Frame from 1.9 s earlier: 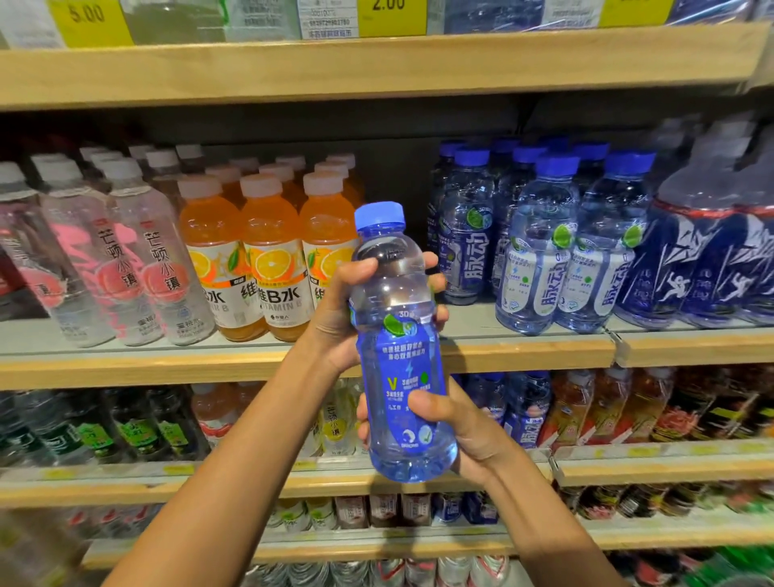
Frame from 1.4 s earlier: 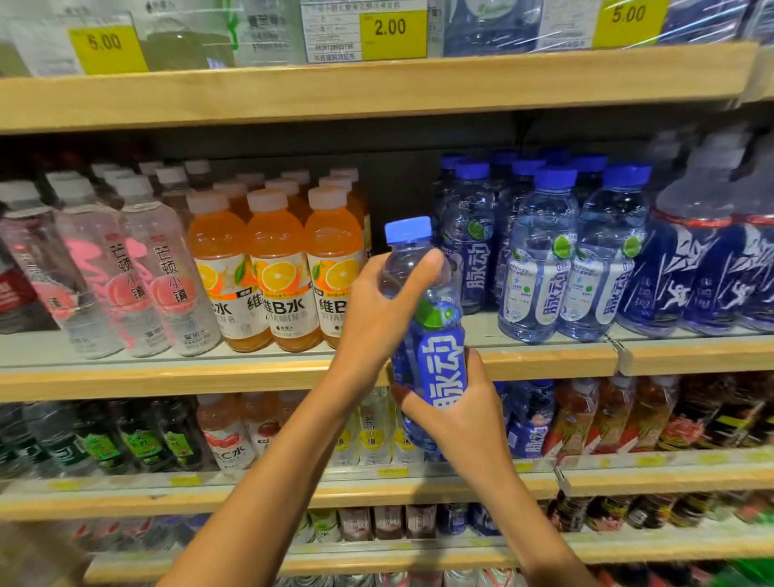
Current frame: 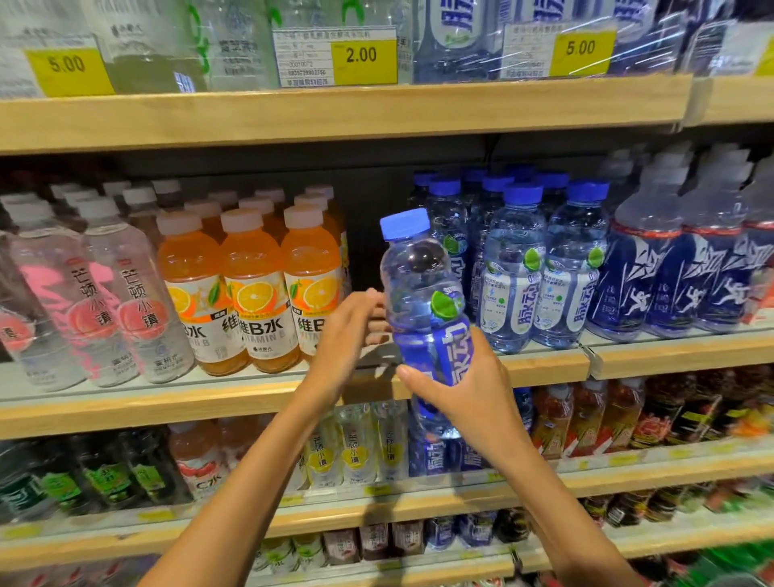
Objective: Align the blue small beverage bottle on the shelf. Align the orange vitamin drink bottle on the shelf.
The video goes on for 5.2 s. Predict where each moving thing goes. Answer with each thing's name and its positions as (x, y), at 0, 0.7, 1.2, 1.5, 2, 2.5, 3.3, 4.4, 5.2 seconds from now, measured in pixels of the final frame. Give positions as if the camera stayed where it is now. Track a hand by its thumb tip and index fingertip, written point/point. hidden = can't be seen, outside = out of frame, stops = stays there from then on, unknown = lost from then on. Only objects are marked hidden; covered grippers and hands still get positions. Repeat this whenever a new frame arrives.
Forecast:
small blue beverage bottle: (429, 324) (468, 282) (462, 277) (454, 272) stops
orange vitamin drink bottle: (313, 286) (313, 286) (313, 286) (313, 286) (313, 286) (304, 286) (324, 336) (305, 357) (335, 334)
left hand: (377, 289)/(397, 300) (410, 368)/(397, 362) (409, 368)/(399, 361) (409, 369)/(398, 360) (315, 389)/(315, 364) (305, 400)/(310, 367) (294, 344)/(302, 341) (324, 257)/(372, 247) (370, 267)/(355, 266)
right hand: (396, 372)/(429, 337) (431, 318)/(485, 301) (444, 337)/(482, 313) (439, 327)/(476, 308) (375, 343)/(388, 328) (289, 325)/(331, 304) (317, 371)/(335, 336) (340, 387)/(283, 391) (332, 394)/(359, 343)

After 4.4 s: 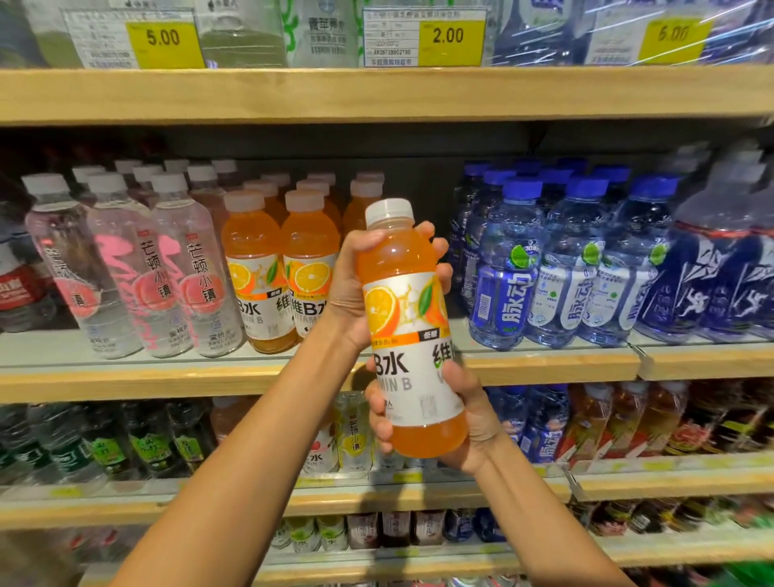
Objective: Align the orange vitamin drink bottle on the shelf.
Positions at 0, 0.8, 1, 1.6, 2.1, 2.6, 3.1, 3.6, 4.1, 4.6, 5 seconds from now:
orange vitamin drink bottle: (408, 329) (415, 313) (416, 317) (419, 295) (413, 295) (404, 297) (435, 266) (428, 262) (427, 243) (423, 237) (437, 231)
orange vitamin drink bottle: (360, 215) (360, 215) (360, 215) (360, 215) (360, 215) (360, 215) (360, 215) (360, 215) (360, 215) (360, 215) (358, 233)
left hand: (409, 236)/(448, 230) (436, 252)/(420, 250) (433, 255)/(434, 247) (404, 236)/(410, 247) (423, 238)/(432, 240) (402, 230)/(437, 240) (387, 341)/(382, 338) (387, 357)/(381, 347) (387, 358)/(380, 346) (383, 360)/(378, 346) (381, 364)/(376, 349)
right hand: (417, 365)/(351, 368) (397, 374)/(417, 328) (438, 347)/(384, 348) (394, 345)/(413, 323) (422, 330)/(408, 312) (382, 357)/(391, 322) (403, 310)/(438, 283) (407, 316)/(443, 293) (412, 294)/(445, 292) (419, 300)/(442, 286) (354, 295)/(368, 308)

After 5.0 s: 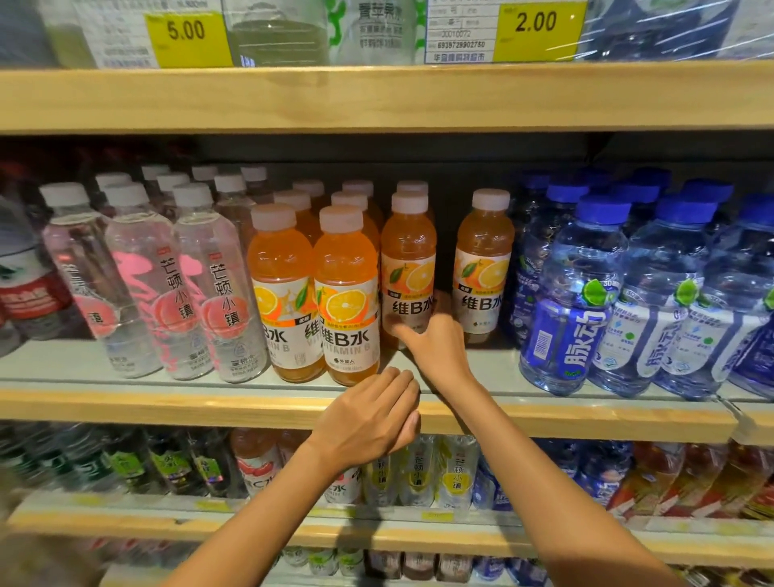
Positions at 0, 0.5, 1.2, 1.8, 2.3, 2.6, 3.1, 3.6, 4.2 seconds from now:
orange vitamin drink bottle: (409, 269) (429, 276) (470, 380) (480, 389) (493, 346) (477, 347) (482, 364) (487, 341) (474, 350)
left hand: (418, 404)/(412, 383) (418, 402)/(409, 385) (497, 268)/(466, 254) (468, 268)/(497, 241) (442, 247)/(454, 259) (501, 253)/(467, 244) (483, 272)/(493, 251) (458, 244)/(466, 256) (480, 258)/(483, 254)
right hand: (389, 320)/(404, 334) (391, 320)/(410, 323) (418, 418)/(445, 357) (480, 392)/(389, 387) (458, 398)/(449, 351) (427, 407)/(470, 346) (468, 429)/(421, 381) (442, 407)/(466, 355) (460, 424)/(441, 368)

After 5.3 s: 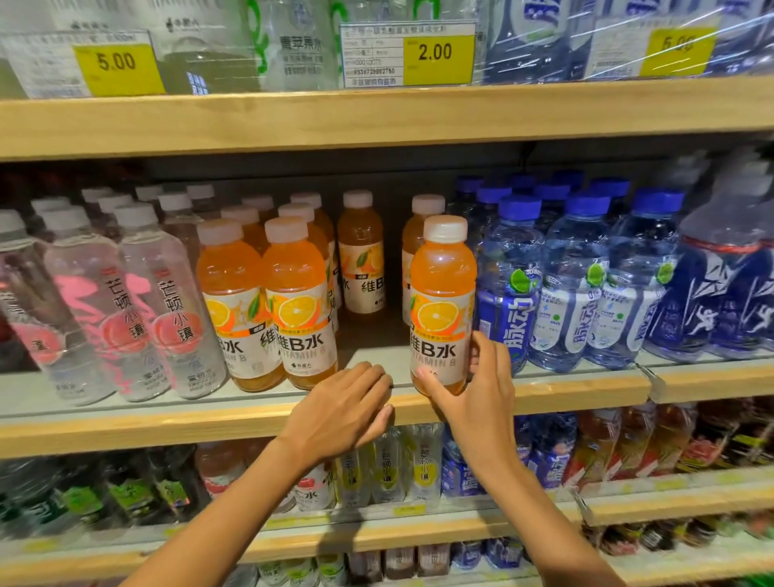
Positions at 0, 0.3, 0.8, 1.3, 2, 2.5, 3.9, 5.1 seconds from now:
orange vitamin drink bottle: (441, 305) (429, 290) (429, 270) (427, 257) stops
orange vitamin drink bottle: (362, 252) (362, 252) (362, 252) (362, 252) (362, 261) (390, 296) (397, 346) (406, 356)
left hand: (392, 397)/(385, 382) (392, 399)/(384, 380) (385, 402)/(379, 384) (374, 402)/(368, 380) (375, 403)/(367, 379) (374, 401)/(366, 378) (388, 261)/(424, 252) (406, 286)/(429, 262)
right hand: (416, 368)/(465, 330) (414, 348)/(455, 315) (430, 325)/(449, 314) (366, 318)/(380, 313) (360, 318)/(371, 310) (361, 341)/(402, 316) (413, 400)/(345, 395) (424, 425)/(365, 399)

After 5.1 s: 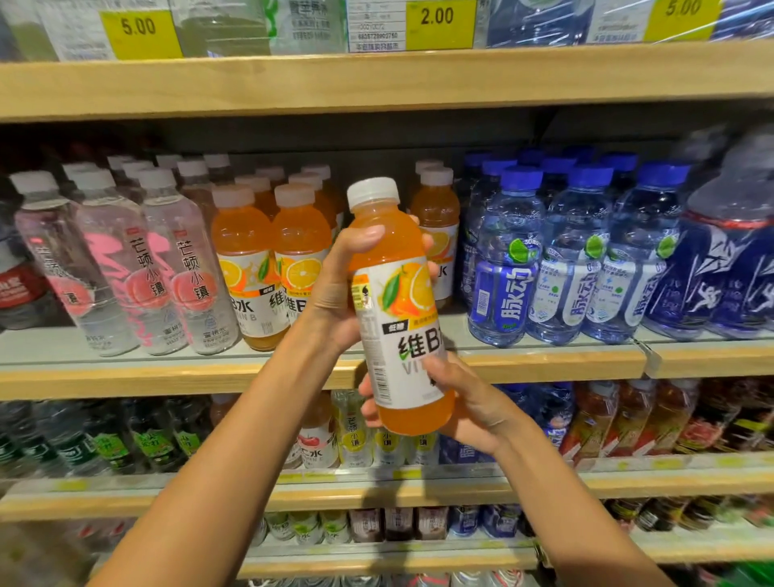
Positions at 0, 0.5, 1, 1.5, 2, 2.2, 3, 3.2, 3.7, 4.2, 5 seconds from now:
orange vitamin drink bottle: (398, 307) (411, 301) (400, 302) (414, 309) (445, 277) (444, 273) (444, 263) (443, 258) (434, 258) stops
orange vitamin drink bottle: (301, 260) (301, 260) (301, 260) (301, 260) (301, 260) (301, 260) (301, 260) (301, 260) (301, 260) (310, 268) (265, 319)
left hand: (399, 239)/(427, 225) (385, 237)/(389, 243) (415, 242)/(402, 237) (426, 249)/(445, 243) (392, 350)/(386, 342) (392, 351)/(386, 345) (391, 353)/(383, 348) (385, 353)/(381, 350) (284, 371)/(290, 351) (285, 383)/(291, 349) (298, 248)/(303, 244)
right hand: (412, 370)/(363, 353) (380, 357)/(404, 331) (380, 367)/(411, 322) (383, 369)/(399, 327) (408, 321)/(448, 291) (409, 326)/(459, 293) (422, 319)/(469, 290) (432, 320)/(465, 295) (303, 313)/(346, 282) (287, 305)/(333, 283) (253, 371)/(291, 334)

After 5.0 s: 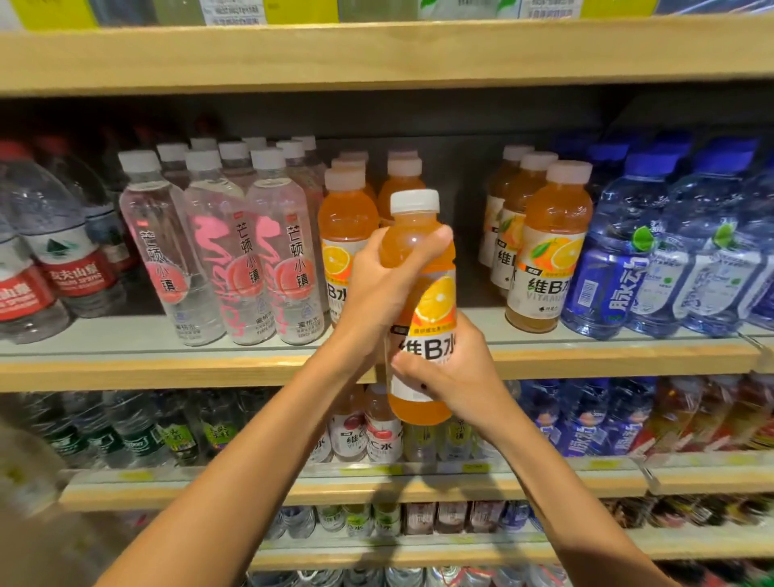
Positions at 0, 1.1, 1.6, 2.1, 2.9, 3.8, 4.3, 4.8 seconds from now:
orange vitamin drink bottle: (420, 307) (438, 274) (419, 285) (414, 301) (437, 284) (483, 263) (482, 258) (473, 244)
left hand: (448, 233)/(434, 229) (421, 202)/(423, 207) (443, 222)/(435, 215) (408, 217)/(449, 219) (460, 217)/(446, 211) (430, 306)/(435, 312) (434, 348)/(425, 336) (434, 351)/(423, 337)
right hand: (389, 361)/(409, 324) (413, 335)/(428, 307) (440, 336)/(419, 308) (403, 369)/(379, 335) (423, 343)/(430, 304) (443, 306)/(478, 261) (443, 303)/(494, 265) (453, 298)/(493, 268)

